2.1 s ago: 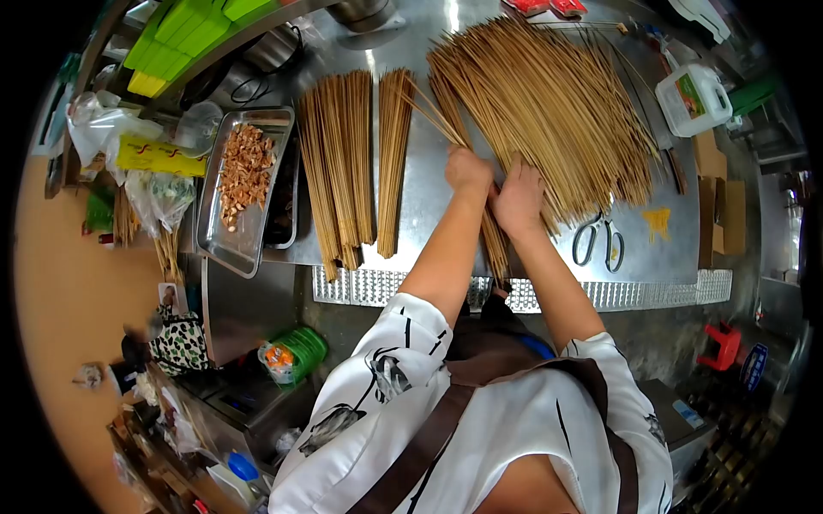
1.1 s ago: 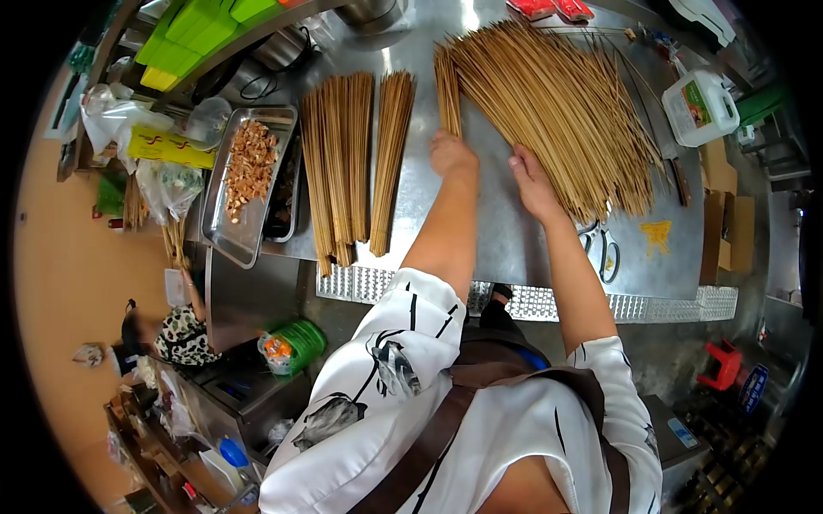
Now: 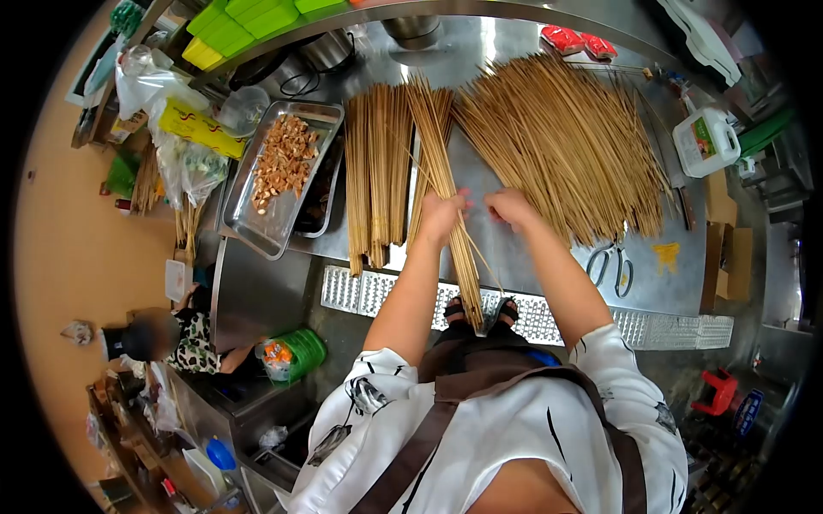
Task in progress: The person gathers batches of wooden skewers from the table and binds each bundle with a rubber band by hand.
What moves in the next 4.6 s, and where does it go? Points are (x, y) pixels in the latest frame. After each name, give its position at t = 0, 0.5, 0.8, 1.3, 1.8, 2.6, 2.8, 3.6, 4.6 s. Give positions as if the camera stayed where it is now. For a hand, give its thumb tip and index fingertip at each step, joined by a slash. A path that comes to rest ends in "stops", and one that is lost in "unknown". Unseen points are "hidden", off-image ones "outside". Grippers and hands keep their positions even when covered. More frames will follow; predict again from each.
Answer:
bundle of wooden skewers: (446, 199) (464, 144) (491, 154) (488, 180) (492, 158) (526, 185) (533, 173) (552, 158) (453, 179)
yellow rubber band: hidden hidden hidden hidden hidden (669, 256) (671, 255) (568, 252) (513, 288)
left hand: (464, 195)/(458, 186) (492, 168)/(486, 161) (513, 191)/(497, 156) (489, 207)/(478, 178) (489, 220)/(484, 199) (523, 319)/(516, 314) (536, 311)/(525, 307) (568, 260)/(561, 254) (516, 264)/(511, 262)
right hand: (486, 204)/(489, 205) (507, 182)/(523, 157) (444, 177)/(492, 110) (451, 200)/(463, 169) (458, 199)/(464, 180) (671, 264)/(672, 261) (671, 262)/(671, 263) (570, 262)/(573, 264) (501, 302)/(501, 285)

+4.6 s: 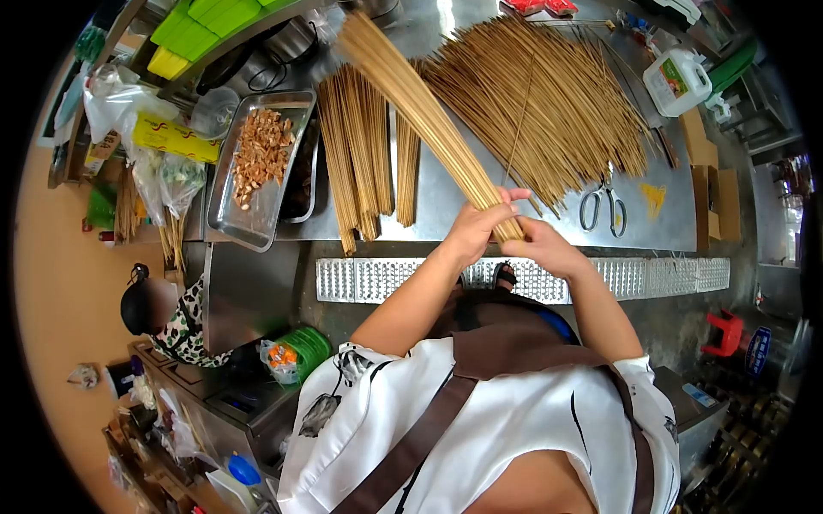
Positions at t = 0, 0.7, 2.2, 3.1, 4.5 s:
bundle of wooden skewers: (435, 132) (452, 142) (369, 146) (392, 152) (290, 142)
yellow rubber band: (512, 234) (471, 232) (465, 241) (451, 220) (432, 207)
left hand: (511, 206)/(506, 205) (456, 242)/(430, 224) (464, 222)/(474, 198) (439, 228)/(436, 214) (436, 219)/(426, 211)
right hand: (502, 248)/(499, 233) (456, 230)/(450, 234) (463, 263)/(457, 258) (494, 227)/(476, 218) (453, 188)/(445, 176)

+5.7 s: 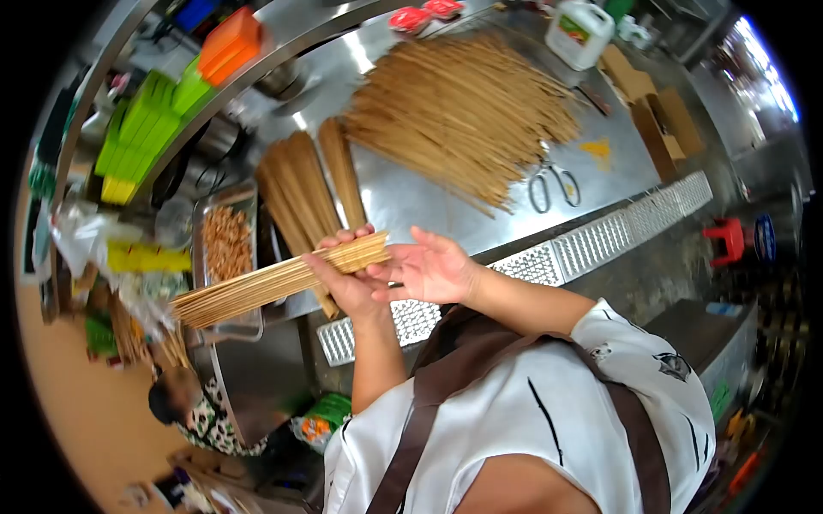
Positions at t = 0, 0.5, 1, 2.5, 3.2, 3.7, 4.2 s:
bundle of wooden skewers: (283, 279) (274, 204) (306, 214) stops
bundle of wooden skewers: hidden hidden hidden (410, 161) (382, 123) (383, 156) (385, 167)
yellow rubber band: (377, 248) (350, 269) hidden hidden hidden hidden hidden
left hand: (299, 262)/(335, 244) (318, 220)/(329, 224) (385, 222)/(351, 209) (421, 161)/(412, 167) (407, 129)/(385, 127) (420, 161)/(412, 165) (429, 169)/(406, 158)
right hand: (416, 225)/(377, 251) (450, 215)/(467, 181) (442, 190)/(449, 156) (430, 189)/(435, 182) (409, 187)/(414, 167) (430, 217)/(431, 190) (407, 207)/(401, 178)

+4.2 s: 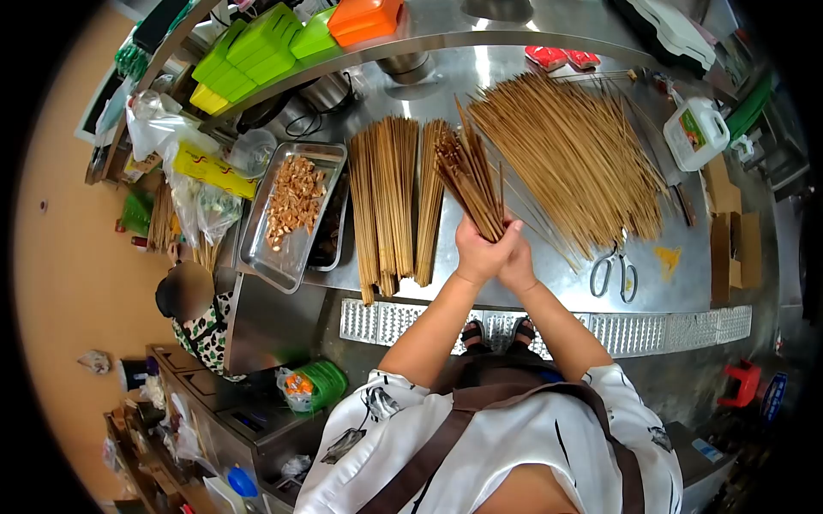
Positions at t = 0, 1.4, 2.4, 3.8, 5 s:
bundle of wooden skewers: (478, 199) (444, 245) (507, 250) (565, 220) (527, 213)
yellow rubber band: hidden hidden (682, 279) (653, 263) (524, 338)
left hand: (517, 222)/(502, 203) (509, 242)/(500, 241) (527, 307)/(517, 302) (586, 270)/(576, 265) (556, 268)/(546, 265)
right hand: (481, 243)/(488, 213) (480, 258)/(477, 241) (686, 272)/(685, 273) (661, 258)/(660, 258) (518, 333)/(511, 332)

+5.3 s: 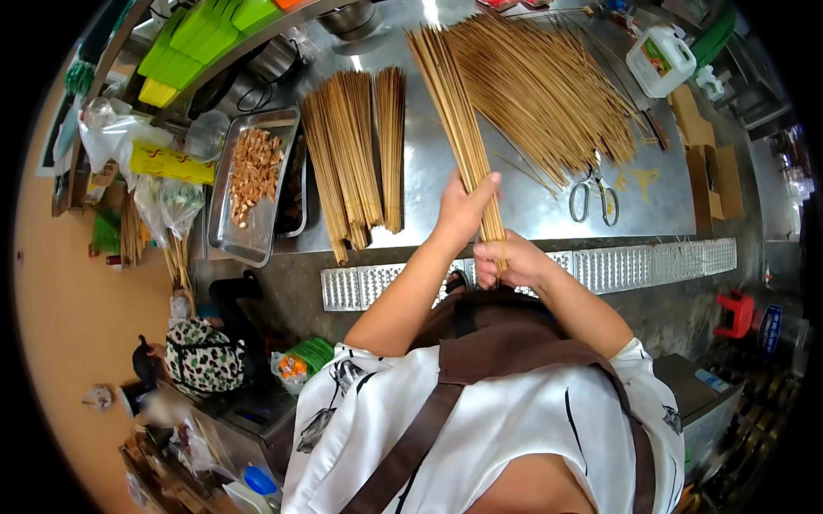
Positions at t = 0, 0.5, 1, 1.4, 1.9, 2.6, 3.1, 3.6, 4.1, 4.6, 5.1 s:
bundle of wooden skewers: (468, 144) (450, 128) (452, 134) (455, 107) (447, 102) (396, 140) (377, 152) (394, 155) (342, 198) (378, 139) (321, 154)
yellow rubber band: (495, 263) (423, 221) (435, 223) (499, 217) (512, 217) (507, 207) (485, 234) (493, 218) (475, 179) (460, 235) (463, 176)
left hand: (494, 178)/(485, 177) (434, 233)/(427, 226) (408, 236)/(406, 219) (493, 230)/(499, 205) (516, 219)/(517, 204) (481, 194)/(477, 182) (446, 189)/(435, 179) (453, 235)/(449, 223) (446, 179)/(435, 169) (446, 240)/(439, 236) (443, 150)/(440, 152)
right hand: (480, 252)/(487, 260) (417, 206)/(411, 213) (464, 227)/(466, 232) (488, 236)/(471, 227) (504, 232)/(494, 219) (538, 242)/(549, 243) (529, 268)/(513, 260) (543, 206)/(535, 211) (466, 209)/(475, 172) (500, 230)/(489, 224) (467, 201)/(460, 171)

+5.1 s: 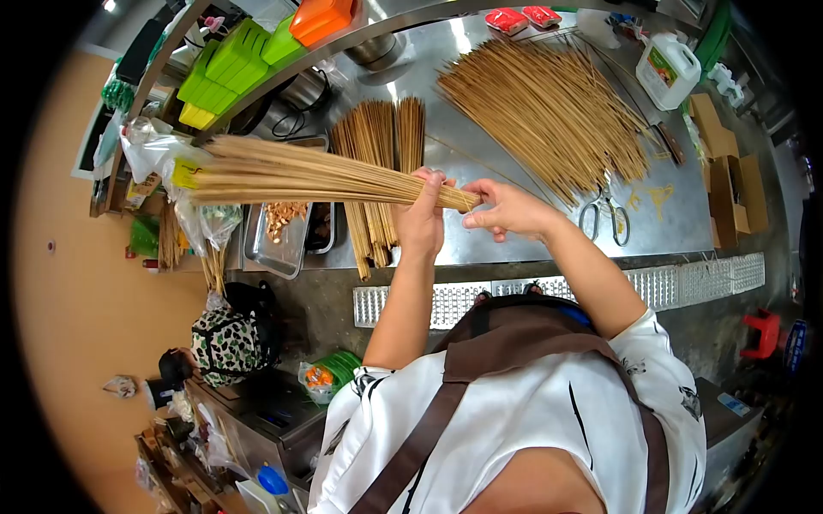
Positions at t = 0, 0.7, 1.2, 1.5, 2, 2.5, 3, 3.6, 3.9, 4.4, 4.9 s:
bundle of wooden skewers: (341, 181) (377, 183) stops
bundle of wooden skewers: hidden hidden (503, 144) (503, 158) (483, 164) (441, 185) (477, 209) (475, 205) (474, 205) (465, 155) (432, 129)
large pile of loose skewers: (547, 113) (547, 113) (547, 113) (547, 113) (561, 92) (559, 89) (560, 85) (513, 80) stops
left hand: (440, 178)/(439, 179) (394, 214)/(367, 209) (515, 143)/(516, 150) (512, 151)/(505, 158) (495, 158)/(494, 158) (454, 162)/(453, 168) (490, 220)/(496, 216) (488, 203)/(483, 202) (489, 203)/(485, 200) (492, 175)/(482, 172) (463, 143)/(442, 122)
right hand: (465, 223)/(464, 196) (521, 187)/(537, 141) (519, 173)/(524, 161) (512, 183)/(519, 162) (550, 133)/(546, 133) (543, 132)/(543, 135) (529, 124)/(538, 126) (503, 178)/(513, 177) (479, 160)/(474, 171) (455, 78)/(421, 85) (412, 163)/(405, 133)

